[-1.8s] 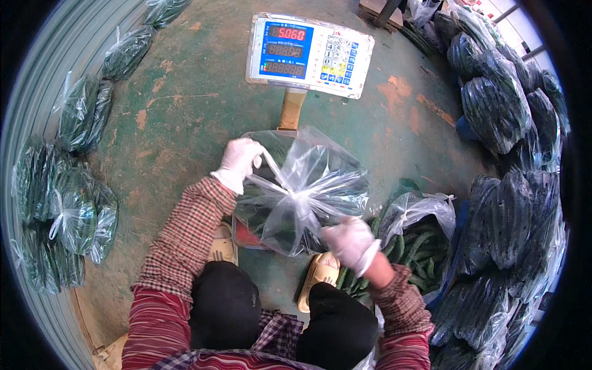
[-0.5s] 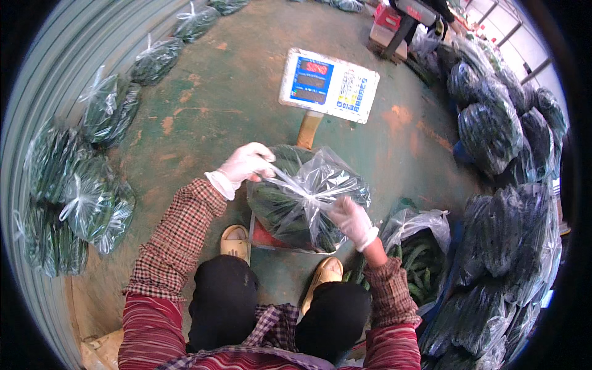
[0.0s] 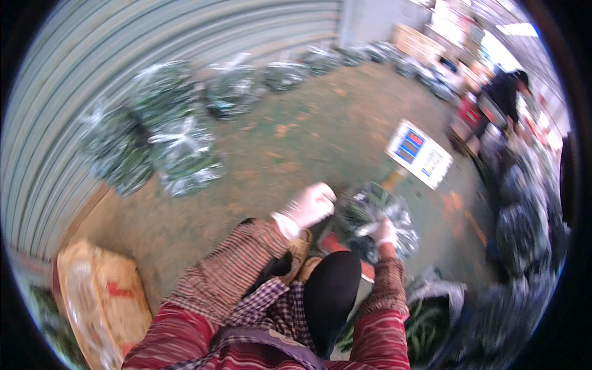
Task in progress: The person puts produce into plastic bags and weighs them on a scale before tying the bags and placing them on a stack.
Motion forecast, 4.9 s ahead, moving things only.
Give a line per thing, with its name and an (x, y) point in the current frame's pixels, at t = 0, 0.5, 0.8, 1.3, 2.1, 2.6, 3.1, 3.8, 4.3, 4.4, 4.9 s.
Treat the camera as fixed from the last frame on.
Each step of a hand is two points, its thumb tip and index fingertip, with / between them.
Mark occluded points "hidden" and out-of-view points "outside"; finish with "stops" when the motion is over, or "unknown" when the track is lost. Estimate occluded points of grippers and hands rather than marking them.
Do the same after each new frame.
tied clear bag of cucumbers: (372, 222) (348, 225) (238, 199) (108, 132) (146, 105) (164, 112) (156, 111) (168, 111) (150, 108) (150, 107) (168, 194)
left hand: (330, 206)/(331, 200) (293, 223)/(292, 225) (267, 218)/(279, 221) (166, 163)/(186, 152) (169, 159)/(172, 159) (154, 152)/(152, 152) (166, 129)/(152, 122) (180, 124)/(176, 115) (162, 137)/(157, 133) (167, 135)/(160, 131) (161, 282)/(157, 275)
right hand: (368, 230)/(378, 223) (378, 225)/(378, 223) (308, 193)/(307, 188) (177, 118)/(177, 110) (194, 130)/(199, 125) (183, 137)/(188, 127) (196, 130)/(197, 113) (245, 129)/(245, 124) (199, 126)/(207, 113) (206, 127)/(215, 117) (354, 211)/(349, 200)

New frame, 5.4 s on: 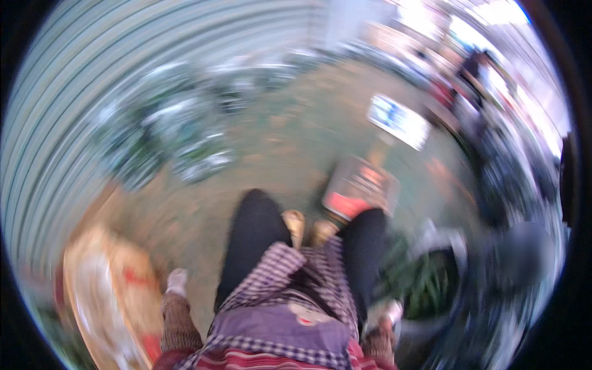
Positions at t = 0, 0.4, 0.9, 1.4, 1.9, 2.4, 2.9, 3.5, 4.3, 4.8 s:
clear plastic bag: hidden outside outside outside (393, 369) (451, 313) (409, 226) (360, 193) (354, 193) (391, 101)
left hand: (178, 275)/(178, 275) (228, 147)/(233, 146) (333, 160)/(339, 158) outside (406, 366)/(404, 367) (484, 264)/(482, 268) (433, 155)/(433, 162) (361, 129)/(364, 137) (294, 121)/(294, 122) (310, 73)/(320, 61)
right hand: (387, 300)/(383, 297) outside outside outside outside outside/(433, 367) (451, 301)/(449, 268) (404, 244)/(404, 210) (415, 230)/(426, 228) (457, 159)/(461, 141)

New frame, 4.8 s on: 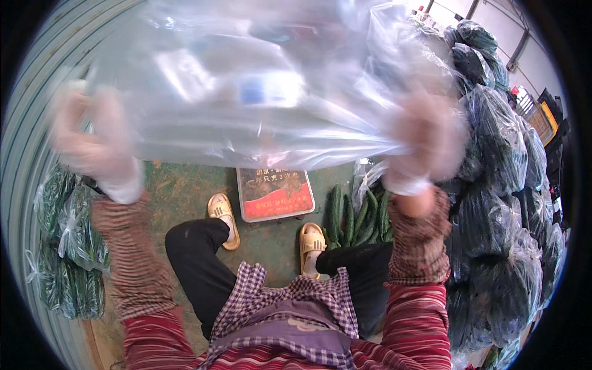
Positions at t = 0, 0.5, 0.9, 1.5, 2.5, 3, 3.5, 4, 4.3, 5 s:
clear plastic bag: (264, 88) (289, 203) (281, 169) (287, 172) (285, 149) (294, 162) (302, 166) (301, 152) (288, 153) (287, 163)
dark green cucumber: (335, 213) (335, 213) (335, 213) (335, 213) (261, 193) (282, 189) stops
pair of cucumbers, one curved: hidden hidden (357, 220) (357, 220) (357, 220) (357, 220) (350, 216) (354, 220) (368, 160) (304, 151)
left hand: (169, 109)/(171, 91) (219, 164)/(218, 170) (220, 164)/(226, 159) (230, 150)/(232, 142) (248, 141)/(244, 131) (249, 154)/(237, 144) (248, 160)/(242, 136) (258, 144)/(243, 135) (259, 162)/(254, 147) (246, 158)/(236, 145)
right hand: (367, 111)/(364, 91) (348, 159)/(348, 158) (373, 189)/(371, 189) (333, 216)/(340, 218) (283, 195)/(280, 187) (370, 231)/(382, 217) (348, 235)/(363, 226) (345, 228)/(356, 225) (352, 164)/(344, 143) (371, 202)/(369, 199)

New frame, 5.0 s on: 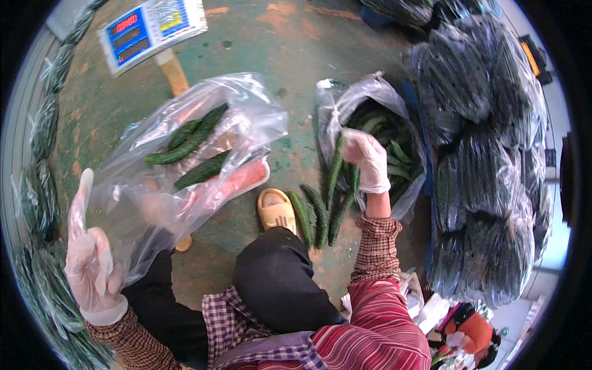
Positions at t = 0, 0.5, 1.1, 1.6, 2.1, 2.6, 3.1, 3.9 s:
clear plastic bag: (185, 166) (227, 150) (192, 154) (198, 158) (219, 159) (220, 154) (208, 155) (215, 152)
pair of green cucumbers: (339, 185) (340, 171) (342, 214) (182, 165) (209, 152) stops
light and dark cucumber pair: (310, 215) (310, 215) (310, 215) (310, 213) (309, 212) (327, 210) (194, 176) (221, 176)
long hooked cucumber: (366, 147) (366, 147) (366, 147) (366, 147) (366, 147) (366, 147) (366, 147) (361, 164)
left hand: (99, 230)/(91, 178) (125, 220)/(136, 166) (101, 232)/(106, 189) (115, 235)/(105, 174) (126, 211)/(100, 162) (123, 213)/(119, 167) (116, 214)/(104, 158) (121, 206)/(108, 165)
right hand: (348, 159)/(345, 152) (328, 189)/(338, 187) (328, 227)/(341, 207) (203, 158)/(192, 144) (305, 231)/(310, 225) (324, 229)/(328, 225) (216, 169)/(212, 147) (356, 181)/(353, 165)

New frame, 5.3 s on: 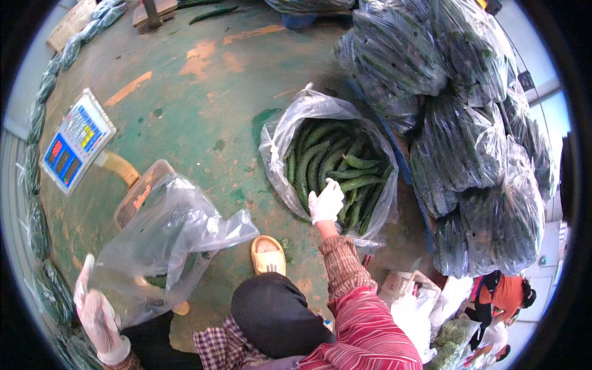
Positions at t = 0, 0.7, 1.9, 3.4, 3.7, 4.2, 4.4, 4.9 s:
clear plastic bag: (166, 245) (143, 262) (155, 267) (148, 255) (158, 246) (147, 254) (138, 256) (113, 285)
long green cucumber: (326, 171) (241, 231) (155, 278) hidden hidden hidden hidden hidden
curved dark cucumber: hidden hidden hidden (150, 207) (150, 207) (150, 207) (150, 207) (156, 196)
left hand: (94, 291)/(87, 263) (89, 316)/(71, 283) (97, 334)/(78, 300) (94, 318)/(74, 279) (96, 304)/(76, 272) (114, 328)/(90, 289) (109, 330)/(87, 294) (109, 339)/(100, 305)
right hand: (315, 191)/(326, 181) (319, 279)/(289, 236) (258, 249)/(245, 234) (228, 207)/(225, 202) (296, 207)/(308, 185) (168, 200)/(175, 163) (185, 192)/(186, 189) (170, 197)/(168, 191)

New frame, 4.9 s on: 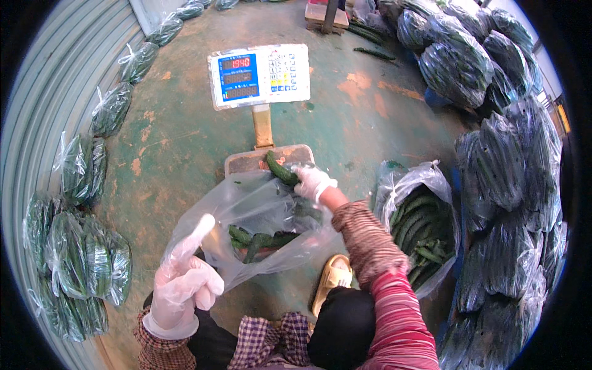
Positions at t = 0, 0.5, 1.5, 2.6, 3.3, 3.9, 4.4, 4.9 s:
clear plastic bag: (259, 222) (248, 227) (258, 216) (355, 212) (376, 249) (387, 217) (385, 213) (391, 219)
curved dark cucumber: (285, 174) (319, 179) hidden hidden (338, 218) stops
left hand: (200, 273)/(202, 230) (190, 266)/(168, 208) (229, 202)/(221, 189) (319, 195)/(317, 196) (338, 218)/(350, 206) (336, 138)/(347, 128) (339, 168)/(345, 160) (351, 153)/(345, 136)
right hand: (300, 184)/(299, 177) (295, 237)/(265, 210) (303, 210)/(302, 200) (445, 291)/(440, 285) (486, 306)/(483, 293) (446, 219)/(437, 209) (346, 344)/(342, 345) (341, 348)/(336, 348)

